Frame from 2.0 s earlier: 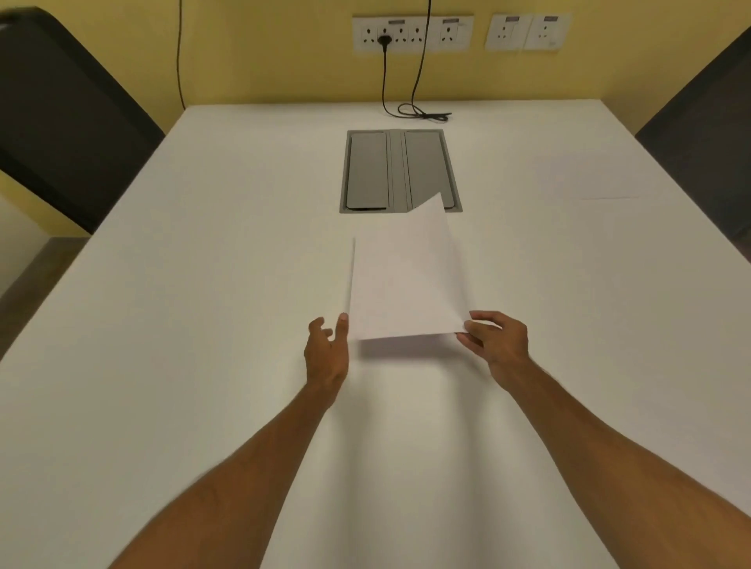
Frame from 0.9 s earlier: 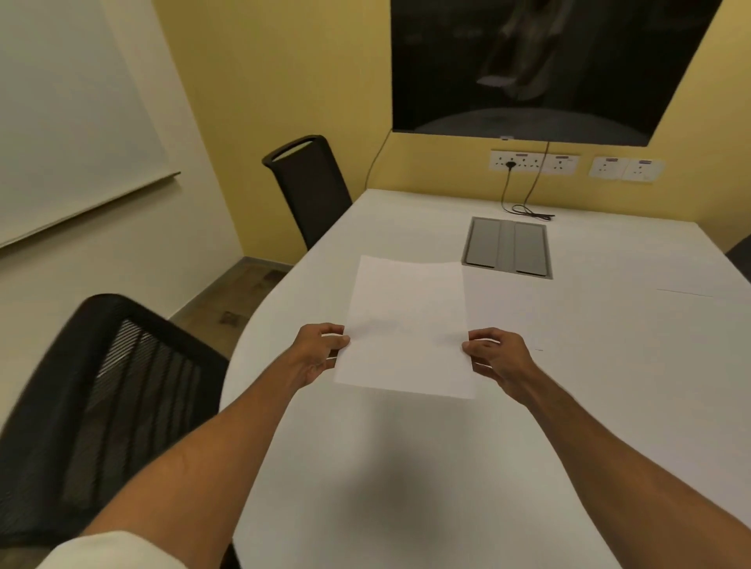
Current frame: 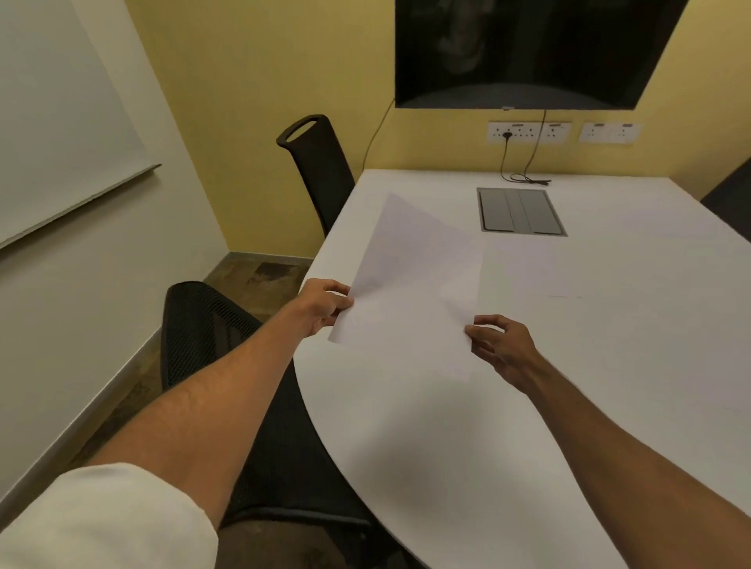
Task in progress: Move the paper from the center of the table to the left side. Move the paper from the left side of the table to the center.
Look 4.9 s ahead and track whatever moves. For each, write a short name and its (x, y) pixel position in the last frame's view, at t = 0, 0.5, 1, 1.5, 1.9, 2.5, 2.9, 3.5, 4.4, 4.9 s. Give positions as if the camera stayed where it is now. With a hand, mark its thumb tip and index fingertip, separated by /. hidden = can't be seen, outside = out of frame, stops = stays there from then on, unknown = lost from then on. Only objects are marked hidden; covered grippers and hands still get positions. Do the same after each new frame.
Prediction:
white sheet of paper: (413, 287) (414, 294) (400, 342) (396, 372) (400, 374) (400, 376) (400, 376) (393, 361) stops
left hand: (351, 305)/(352, 298) (357, 294)/(359, 288) (347, 327)/(351, 319) (349, 349)/(354, 346) (352, 350)/(357, 347) (352, 349)/(362, 342) (351, 349)/(363, 343) (381, 332)/(386, 318) (565, 376)/(538, 342) (567, 331)/(543, 307)
right hand: (466, 331)/(472, 323) (444, 338)/(452, 333) (407, 383)/(418, 382) (399, 409)/(410, 405) (402, 413)/(422, 396) (405, 413)/(425, 402) (406, 416)/(424, 402) (425, 393)/(444, 395) (596, 393)/(631, 373) (588, 343)/(611, 327)

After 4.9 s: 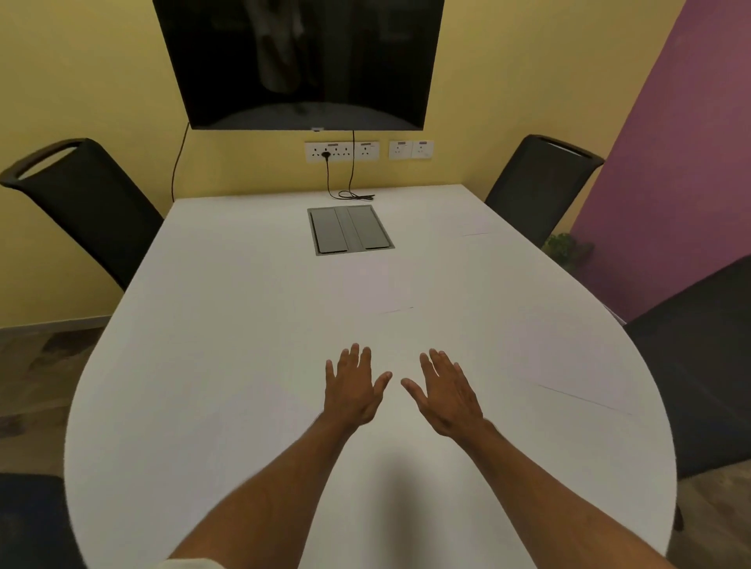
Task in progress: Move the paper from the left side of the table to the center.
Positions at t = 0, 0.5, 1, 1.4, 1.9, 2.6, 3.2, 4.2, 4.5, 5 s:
white sheet of paper: (372, 285) (372, 285) (372, 285) (372, 285) (372, 285) (375, 287) (374, 274) outside outside outside
left hand: (387, 369)/(364, 345) (379, 331)/(359, 318) (375, 314)/(358, 306) (369, 312)/(359, 303) (368, 318)/(359, 307) (345, 299)/(345, 314) (354, 290)/(346, 287) outside unknown
right hand: (407, 376)/(425, 350) (403, 325)/(417, 308) (403, 310)/(413, 295) (394, 304)/(404, 292) (393, 299)/(405, 289) (409, 298)/(412, 294) (430, 284)/(431, 279) (90, 472)/(100, 452) outside outside

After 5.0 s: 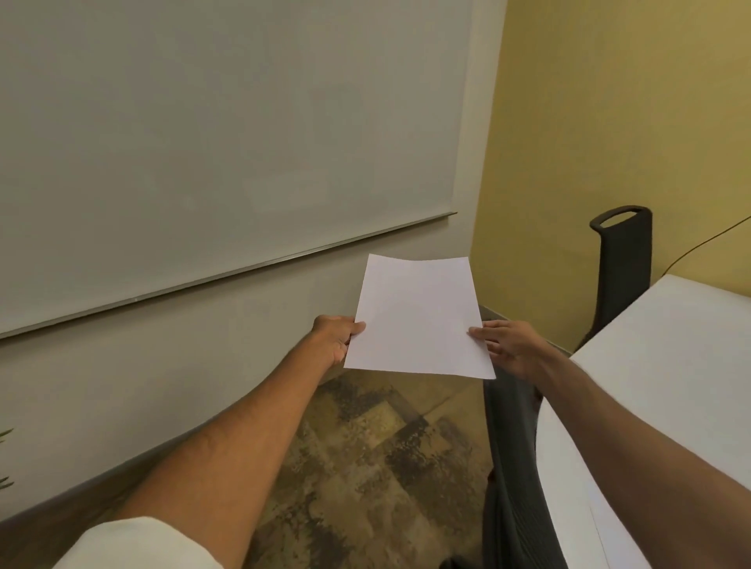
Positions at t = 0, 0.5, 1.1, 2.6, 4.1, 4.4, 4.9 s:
white sheet of paper: (419, 316) (441, 258) (474, 223) (659, 199) (737, 262) (727, 289) (714, 309)
left hand: (369, 328)/(364, 325) (402, 262)/(399, 262) (444, 220)/(443, 222) (637, 192)/(642, 194) (727, 274)/(736, 268) (715, 296)/(724, 292) (701, 311)/(710, 311)
right hand: (468, 329)/(469, 327) (473, 274)/(478, 272) (493, 232)/(499, 234) (662, 214)/(667, 215) (714, 289)/(718, 287) (704, 314)/(711, 317) (688, 330)/(699, 338)

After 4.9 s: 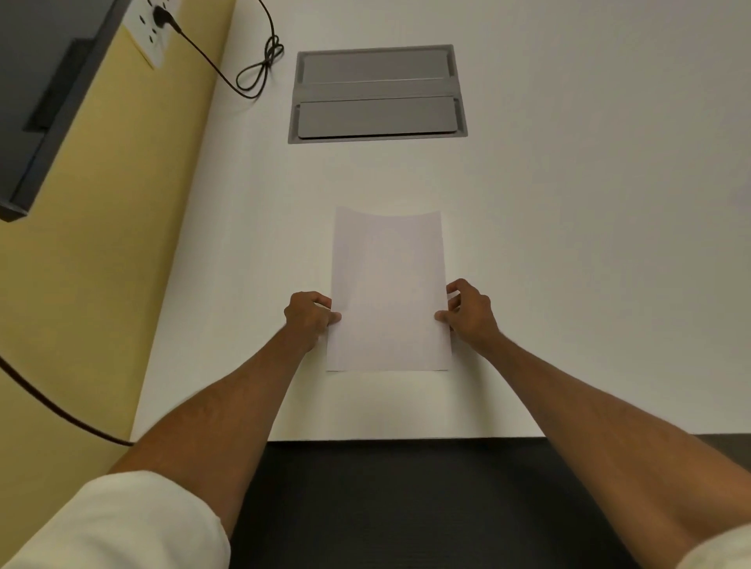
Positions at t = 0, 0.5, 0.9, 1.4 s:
left hand: (341, 321)/(334, 308) (338, 323)/(326, 306) (338, 323)/(332, 291) (342, 317)/(319, 285)

